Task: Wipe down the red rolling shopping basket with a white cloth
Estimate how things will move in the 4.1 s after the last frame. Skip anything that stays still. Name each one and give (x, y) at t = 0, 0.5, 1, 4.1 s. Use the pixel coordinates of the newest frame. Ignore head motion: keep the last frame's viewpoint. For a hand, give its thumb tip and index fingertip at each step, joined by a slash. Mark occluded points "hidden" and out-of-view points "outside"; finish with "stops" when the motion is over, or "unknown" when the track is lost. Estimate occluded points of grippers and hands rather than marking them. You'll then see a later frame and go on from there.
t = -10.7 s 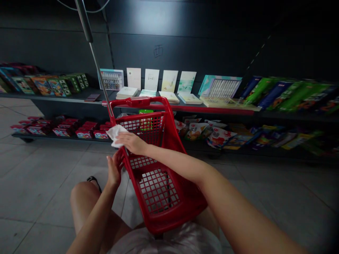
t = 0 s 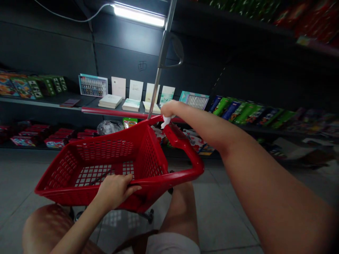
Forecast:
white cloth: (166, 121) (160, 127) (165, 117) (191, 98)
left hand: (138, 186)/(128, 186) (136, 187)/(125, 188) (129, 182)/(118, 186) (117, 211)/(127, 178)
right hand: (163, 118)/(163, 118) (180, 137)/(170, 134) (169, 120)/(164, 118) (203, 99)/(195, 87)

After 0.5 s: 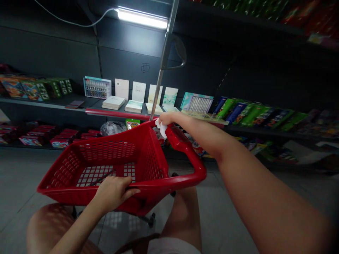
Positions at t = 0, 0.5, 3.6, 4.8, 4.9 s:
red rolling shopping basket: (115, 167) (116, 164) (118, 172) (131, 178) (132, 176)
white cloth: (162, 128) (168, 118) (193, 99) (171, 181) (168, 180)
left hand: (137, 189)/(126, 189) (129, 184)/(119, 187) (117, 212)/(127, 179) (192, 244)/(165, 207) (184, 253)/(159, 212)
right hand: (182, 138)/(172, 135) (172, 121)/(166, 119) (206, 99)/(197, 86) (169, 198)/(170, 181) (167, 197)/(170, 182)

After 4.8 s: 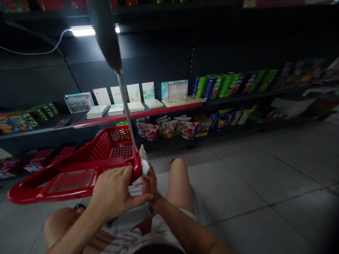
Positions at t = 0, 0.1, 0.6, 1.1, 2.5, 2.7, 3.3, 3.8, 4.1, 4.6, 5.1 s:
red rolling shopping basket: (98, 162) (98, 161) (105, 157) (113, 150) (116, 153) (116, 153) (114, 151) (118, 146) (112, 145) (108, 146) (109, 147)
white cloth: (144, 162) (140, 161) (131, 154) (125, 157) hidden (134, 167) (126, 158) (132, 147) (140, 147) (123, 153) (150, 139)
left hand: (148, 195)/(132, 178) (142, 201)/(127, 182) (102, 206)/(101, 188) (112, 180)/(106, 172) (102, 169)/(97, 171) (100, 170)/(96, 171) (98, 167)/(90, 165) (129, 145)/(123, 149) (131, 143)/(120, 151) (124, 144)/(117, 153) (129, 149)/(117, 155)
right hand: (144, 174)/(142, 161) (142, 174)/(141, 162) (135, 167)/(131, 155) (129, 172)/(126, 161) unknown

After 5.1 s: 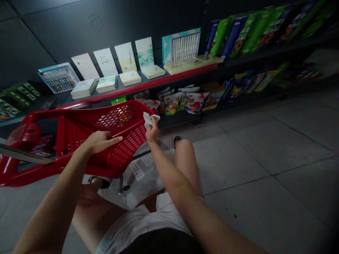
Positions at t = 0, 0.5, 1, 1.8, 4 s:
red rolling shopping basket: (95, 138) (91, 141) (86, 149) stops
white cloth: (149, 120) (128, 121) (123, 135) hidden hidden
left hand: (121, 137)/(110, 145) (120, 140)/(110, 146) (120, 145)/(112, 150) (120, 147)/(112, 153) (123, 145)/(114, 149)
right hand: (151, 127)/(149, 118) (135, 130)/(128, 123) (130, 135)/(124, 131) (127, 135)/(129, 133) unknown

